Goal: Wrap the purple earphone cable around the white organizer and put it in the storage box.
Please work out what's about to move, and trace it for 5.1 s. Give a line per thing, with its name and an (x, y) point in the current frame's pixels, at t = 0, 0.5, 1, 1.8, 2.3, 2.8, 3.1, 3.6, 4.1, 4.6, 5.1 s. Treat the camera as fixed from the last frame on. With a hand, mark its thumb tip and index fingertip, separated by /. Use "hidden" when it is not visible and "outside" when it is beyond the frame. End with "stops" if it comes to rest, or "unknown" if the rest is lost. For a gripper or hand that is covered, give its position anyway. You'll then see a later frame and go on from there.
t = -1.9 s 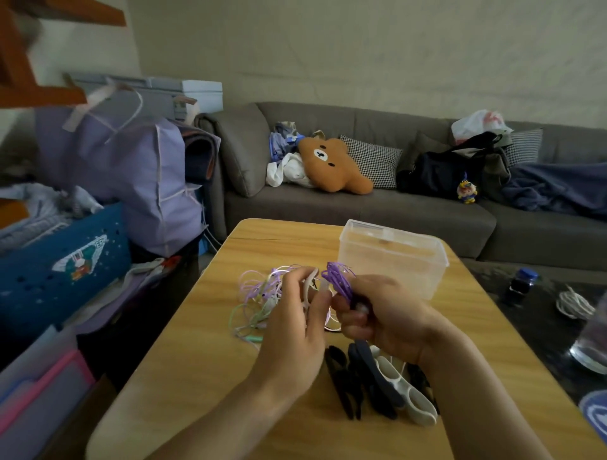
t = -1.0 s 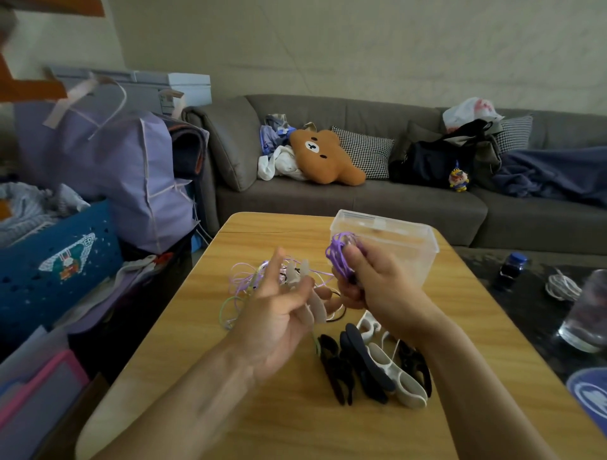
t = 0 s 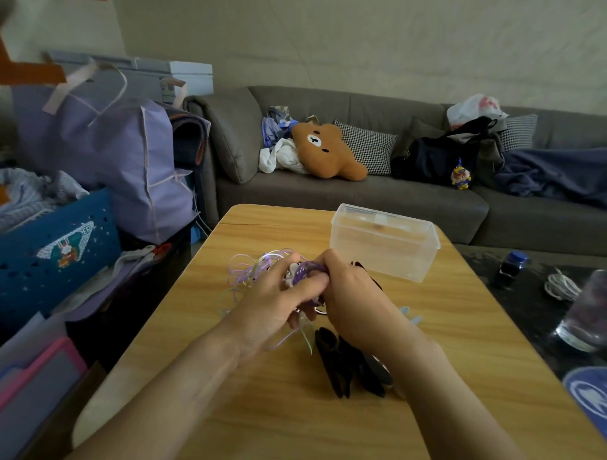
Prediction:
coiled purple earphones: (307, 273) (313, 284) (300, 279) (317, 278) (304, 271) (304, 277) (301, 280) (291, 258) (301, 243) (294, 249) (285, 226)
white cable organizer: (292, 274) (304, 269) (295, 267) hidden hidden (311, 277) (305, 266) (283, 243) (294, 225) (288, 236) (285, 212)
left hand: (329, 279)/(320, 271) (308, 280)/(311, 267) (287, 281)/(302, 257) (310, 278)/(314, 273) (300, 264)/(306, 270) (308, 273)/(312, 279) (293, 253)/(300, 260) (263, 240)/(278, 251) (274, 223)/(286, 221) (272, 240)/(286, 230) (279, 217)/(284, 209)
right hand: (318, 281)/(311, 273) (314, 287)/(314, 280) (301, 283)/(303, 276) (313, 285)/(318, 271) (315, 268)/(305, 259) (317, 274)/(306, 263) (308, 262)/(310, 254) (301, 251)/(292, 239) (317, 233)/(302, 242) (298, 268)/(294, 256) (302, 264)/(298, 246)

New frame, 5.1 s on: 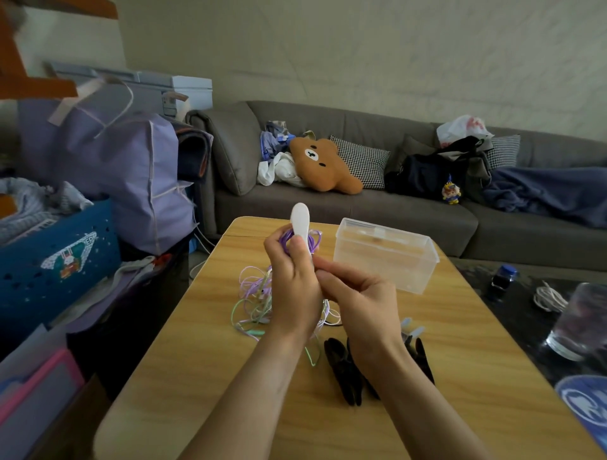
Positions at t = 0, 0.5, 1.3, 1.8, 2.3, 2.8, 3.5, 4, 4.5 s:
coiled purple earphones: (302, 241) (353, 226) (341, 251) (333, 255) (339, 250) stops
white cable organizer: (301, 228) (352, 215) (340, 255) (335, 258) (341, 255) stops
light purple earphones: hidden hidden hidden (302, 281) (302, 281) (322, 247) (294, 216) (325, 260) (341, 266)
tangled bunch of earphones: (270, 305) (270, 305) (270, 305) (270, 305) (295, 298) (307, 303) stops
left hand: (296, 232)/(300, 224) (315, 232)/(308, 220) (288, 255)/(288, 261) (283, 261)/(286, 268) (298, 290)/(298, 264) (305, 269)/(297, 237) (283, 224)/(279, 241) (334, 255)/(339, 262) (304, 260)/(304, 272)
right hand: (317, 277)/(313, 259) (359, 233)/(364, 236) (339, 226)/(339, 236) (339, 265)/(327, 258) (312, 277)/(315, 282) (343, 232)/(337, 240) (341, 305)/(348, 251) (317, 265)/(319, 257) (423, 234)/(420, 238)

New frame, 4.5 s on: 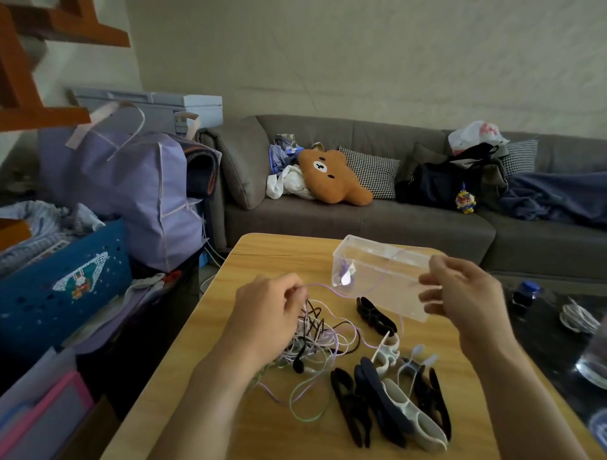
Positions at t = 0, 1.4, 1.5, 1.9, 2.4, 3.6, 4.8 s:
light purple earphones: (346, 292) (376, 263) (376, 264) (312, 291) (357, 294) (368, 306) (345, 303)
tangled bunch of earphones: (310, 343) (321, 329) (319, 329) (319, 334) (330, 343) (323, 351) (326, 355)
left hand: (307, 287)/(307, 299) (320, 305)/(326, 292) (317, 302)/(321, 287) (324, 295)/(322, 287) (325, 315)/(310, 304) (338, 307)/(339, 293) (332, 306)/(338, 290)
right hand: (433, 258)/(430, 260) (427, 245)/(410, 245) (419, 252)/(403, 253) (328, 292)/(322, 274) (379, 272)/(374, 275) (420, 246)/(405, 259) (342, 286)/(340, 292)

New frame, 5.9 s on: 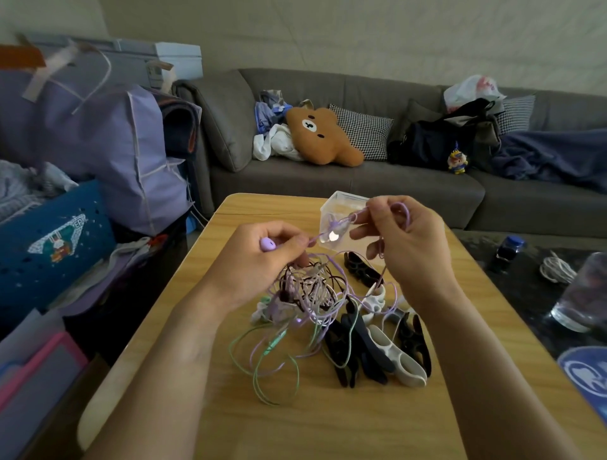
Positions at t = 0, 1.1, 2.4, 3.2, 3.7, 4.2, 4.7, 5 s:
light purple earphones: (341, 232) (335, 217) (327, 286) (330, 260) (326, 258) (319, 249) (325, 265) (329, 250)
tangled bunch of earphones: (305, 299) (295, 288) (308, 312) (305, 299) (304, 308) (300, 304) (294, 310) (295, 299)
left hand: (304, 238)/(313, 246) (302, 223)/(301, 225) (306, 242)/(313, 248) (302, 245)/(303, 247) (305, 268)/(311, 246) (282, 212)/(297, 240) (307, 250)/(310, 250) (291, 236)/(293, 243)
right hand: (376, 199)/(366, 207) (364, 202)/(356, 211) (303, 238)/(308, 237) (351, 224)/(337, 241) (350, 220)/(336, 234) (342, 215)/(327, 231) (347, 207)/(331, 216) (374, 198)/(356, 205)

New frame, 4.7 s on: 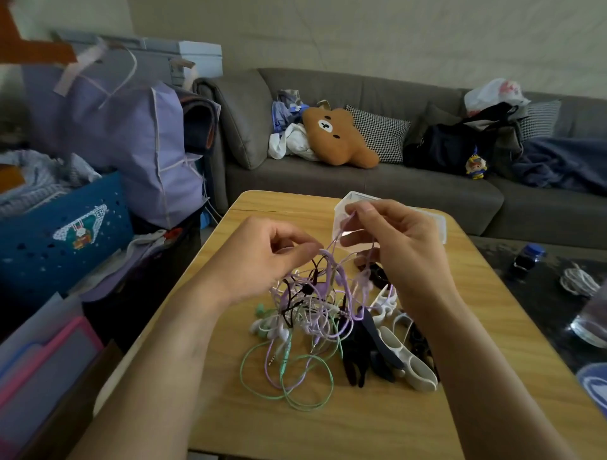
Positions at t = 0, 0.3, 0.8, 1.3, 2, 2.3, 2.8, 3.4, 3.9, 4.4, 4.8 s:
light purple earphones: (339, 263) (343, 248) (356, 266) (369, 271) (361, 257) (366, 259) (359, 260) (368, 250) (385, 257) (432, 237) (432, 252)
tangled bunch of earphones: (305, 305) (307, 296) (310, 318) (318, 317) (318, 314) (319, 315) (314, 316) (312, 306) (301, 299) (305, 323) (305, 323)
left hand: (322, 247)/(324, 247) (305, 232)/(308, 239) (335, 263)/(347, 255) (332, 252)/(335, 267) (331, 253)/(329, 257) (320, 259)/(321, 259) (318, 241)/(302, 271) (329, 255)/(320, 247) (283, 225)/(279, 229) (426, 284)/(396, 220) (381, 255)/(386, 261)
right hand: (363, 206)/(347, 214) (391, 198)/(373, 205) (392, 203)/(372, 213) (395, 211)/(375, 221) (392, 201)/(370, 211) (378, 203)/(362, 214) (382, 197)/(362, 209) (417, 201)/(395, 207) (421, 196)/(402, 203) (475, 157)/(449, 148) (504, 204)/(498, 193)

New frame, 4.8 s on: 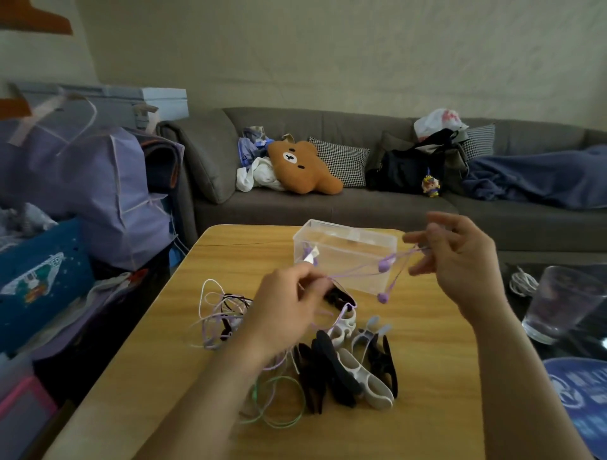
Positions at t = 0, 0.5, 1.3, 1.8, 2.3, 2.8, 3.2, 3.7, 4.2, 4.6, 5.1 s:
light purple earphones: (375, 272) (341, 293) (367, 308) (376, 334) (371, 323) (371, 317) (367, 327) (339, 337) (299, 306) (296, 310) (355, 352)
left hand: (329, 280)/(334, 285) (297, 270)/(307, 284) (269, 252)/(277, 272) (286, 262)/(292, 279) (284, 263)/(294, 271) (295, 266)/(296, 289) (289, 260)/(299, 283) (246, 233)/(264, 235) (233, 226)/(243, 236) (259, 240)/(265, 240) (277, 267)/(298, 271)
right hand: (430, 224)/(426, 214) (421, 239)/(424, 260) (439, 237)/(471, 230) (343, 237)/(331, 245) (399, 236)/(412, 219) (409, 215)/(388, 229) (377, 220)/(379, 212) (291, 254)/(295, 247) (295, 252)/(283, 266) (264, 294)/(262, 310) (280, 276)/(284, 290)

